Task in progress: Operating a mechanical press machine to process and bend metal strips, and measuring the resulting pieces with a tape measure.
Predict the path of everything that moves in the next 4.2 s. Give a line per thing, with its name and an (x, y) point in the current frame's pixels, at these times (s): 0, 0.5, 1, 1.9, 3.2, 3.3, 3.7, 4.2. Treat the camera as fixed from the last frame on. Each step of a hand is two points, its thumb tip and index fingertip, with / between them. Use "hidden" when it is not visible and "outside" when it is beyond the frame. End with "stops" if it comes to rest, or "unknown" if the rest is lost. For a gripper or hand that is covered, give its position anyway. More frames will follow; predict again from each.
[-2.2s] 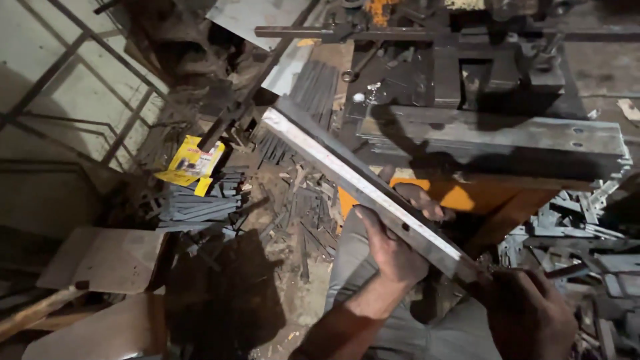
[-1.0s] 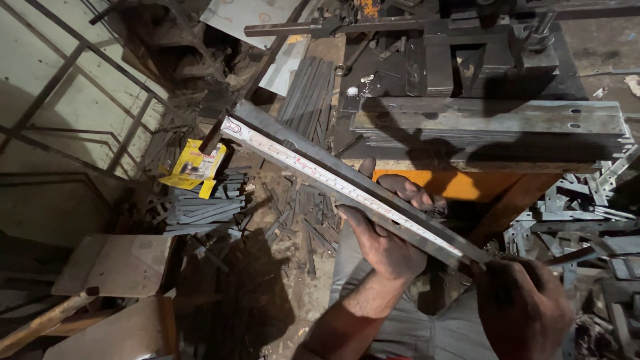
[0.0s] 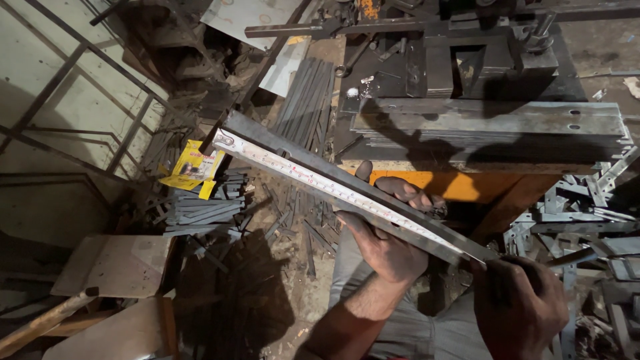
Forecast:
tape measure: (348, 196) (347, 198) (406, 171) (386, 191) (341, 202) stops
flat metal strip with punched holes: (360, 211) (359, 214) (375, 211) (379, 213) (304, 198) (305, 198) (306, 199) (311, 200)
left hand: (342, 218)/(363, 165) (340, 219)/(362, 166) (341, 202)/(376, 183) (345, 199)/(389, 181) (236, 184)/(272, 163) (238, 182)/(272, 159) (240, 182)/(274, 152) (243, 181)/(279, 159)
right hand: (475, 263)/(495, 268) (473, 265)/(491, 270) (493, 263)/(500, 266) (521, 247)/(525, 246) (513, 267)/(532, 263) (511, 266)/(534, 263) (509, 267)/(533, 263) (511, 264)/(540, 259)

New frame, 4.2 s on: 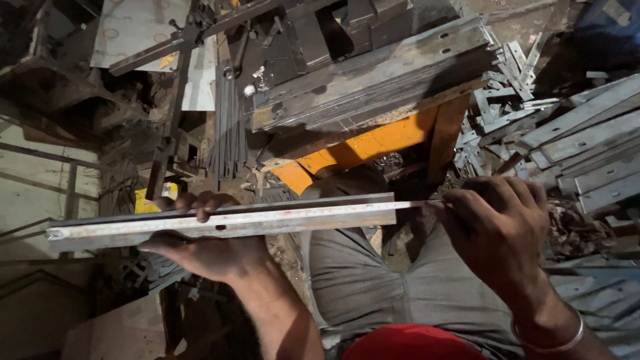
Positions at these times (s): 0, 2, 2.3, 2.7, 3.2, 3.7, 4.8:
tape measure: (255, 216) hidden (317, 178) (257, 211) (250, 222) (249, 225) hidden
flat metal strip with punched holes: (222, 227) (287, 207) (283, 209) (236, 223) (220, 236) (221, 237) (278, 227)
left hand: (139, 240)/(162, 206) (224, 207)/(251, 182) (213, 207)/(238, 183) (156, 226)/(190, 212) (126, 250)/(151, 225) (127, 253)/(153, 231) (207, 242)/(229, 198)

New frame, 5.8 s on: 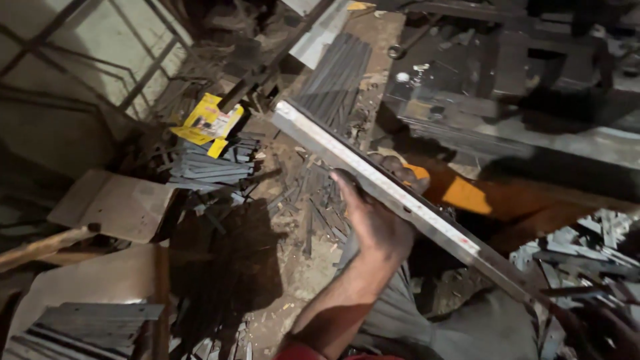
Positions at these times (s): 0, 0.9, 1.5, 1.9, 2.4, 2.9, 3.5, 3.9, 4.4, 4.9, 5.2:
tape measure: (405, 198) (397, 208) (396, 207) (395, 207) (396, 207) (395, 207) (397, 203) (467, 183) (522, 258) (492, 334) (490, 329)
flat metal strip with punched holes: (403, 207) (415, 214) (414, 215) (414, 215) (415, 217) (415, 217) (411, 213) (401, 203) (396, 204) (391, 196) (411, 206)
left hand: (331, 177)/(380, 163) (341, 183)/(393, 165) (342, 186)/(395, 167) (343, 186)/(395, 168) (341, 188)/(393, 168) (339, 187)/(392, 167) (338, 185)/(390, 166) (336, 178)/(378, 167) (331, 184)/(345, 155) (327, 184)/(349, 154) (337, 186)/(376, 164)
right hand: (565, 318)/(573, 314) (557, 328)/(574, 324) (557, 329)/(571, 321) (561, 338)/(571, 322) (569, 331)/(576, 324) (568, 337)/(573, 321) (561, 332)/(580, 321) (537, 315)/(535, 320) (524, 314)/(514, 315) (496, 314)/(491, 295) (503, 299)/(490, 291)

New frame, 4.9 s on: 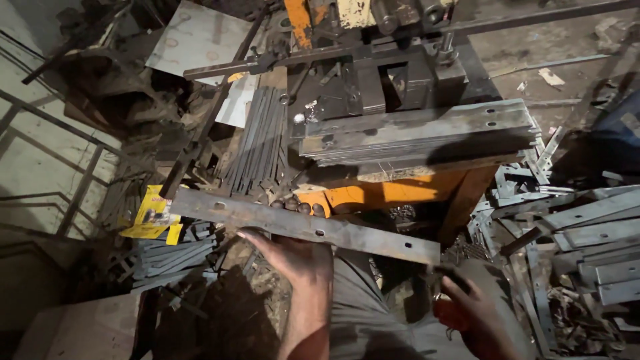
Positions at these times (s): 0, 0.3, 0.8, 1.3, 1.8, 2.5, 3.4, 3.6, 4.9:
tape measure: (452, 310) (448, 307) (466, 293) (476, 288) (478, 269) (449, 232) hidden hidden hidden
flat metal strip with punched holes: (308, 228) (323, 230) (308, 222) (304, 219) (303, 224) (295, 232) (332, 241) (339, 240) (343, 223)
flat metal strip with punched holes: (418, 133) (418, 133) (418, 133) (418, 133) (418, 133) (418, 133) (398, 137) (399, 133) (364, 191)
left hand: (241, 241)/(262, 206) (250, 240)/(281, 207) (247, 230)/(285, 203) (249, 225)/(278, 197) (258, 225)/(298, 210) (285, 224)/(311, 223) (307, 219)/(330, 226) (311, 217)/(332, 224) (332, 198)/(335, 187)
right hand: (447, 290)/(440, 275) (444, 275)/(437, 272) (471, 260)/(458, 262) (482, 256)/(470, 259) (502, 250)/(485, 248) (438, 230)/(437, 215) (420, 142)/(431, 131) (436, 135)/(423, 126) (369, 201)/(375, 197)

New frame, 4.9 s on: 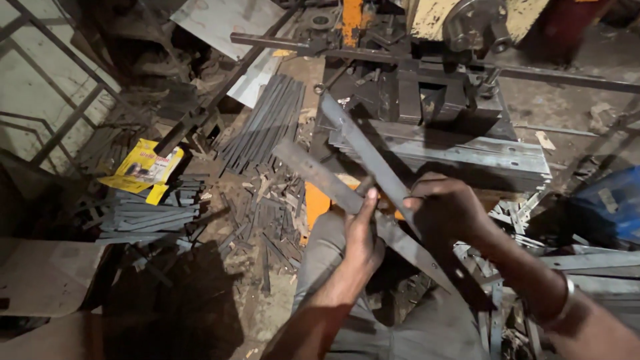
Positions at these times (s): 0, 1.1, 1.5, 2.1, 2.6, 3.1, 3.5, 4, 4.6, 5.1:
flat metal strip with punched holes: (375, 220) (357, 210) (361, 220) (354, 221) (361, 221) (383, 211) (404, 184) (400, 190) (368, 184) (393, 205)
flat metal strip with punched holes: (400, 195) (387, 217) (435, 158) (438, 149) (447, 151) (451, 155) stops
flat metal strip with punched holes: hidden hidden hidden hidden (446, 139) (444, 138) (441, 135) (437, 123) (379, 163) (364, 191)
left hand: (372, 193)/(374, 183) (354, 188)/(367, 183) (349, 198)/(359, 193) (339, 197)/(349, 193) (347, 197)/(356, 192) (367, 182)/(378, 178) (385, 156)/(396, 148) (386, 157)/(395, 152) (369, 165)/(381, 158) (342, 153)/(360, 163)
right hand: (405, 205)/(412, 203) (391, 226)/(394, 219) (473, 176)/(466, 172) (480, 162)/(464, 157) (468, 161)/(458, 143) (440, 138)/(452, 138) (432, 142)/(441, 132) (431, 151)/(442, 117) (386, 145)/(394, 147) (475, 162)/(468, 166)

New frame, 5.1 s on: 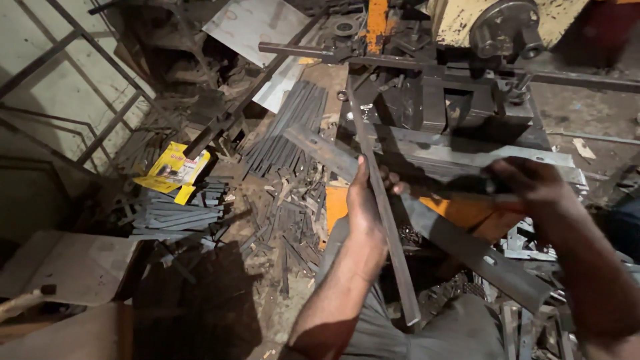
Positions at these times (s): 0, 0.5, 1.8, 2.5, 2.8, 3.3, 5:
tape measure: (505, 180) (557, 233) hidden hidden (388, 193) (328, 184) hidden
flat metal strip with punched holes: (410, 210) (375, 195) (337, 185) (362, 200) (353, 198) (303, 185) (327, 203)
flat metal strip with punched holes: (380, 195) (383, 182) (355, 176) (374, 193) (371, 196) (310, 171) (331, 199)
left hand: (359, 157)/(376, 167) (381, 174)/(386, 174) (358, 171)/(365, 170) (350, 189)/(370, 177) (348, 188)/(373, 178) (294, 177)/(325, 169) (280, 191)/(313, 170)
right hand: (496, 167)/(489, 171) (598, 218)/(563, 217) unknown

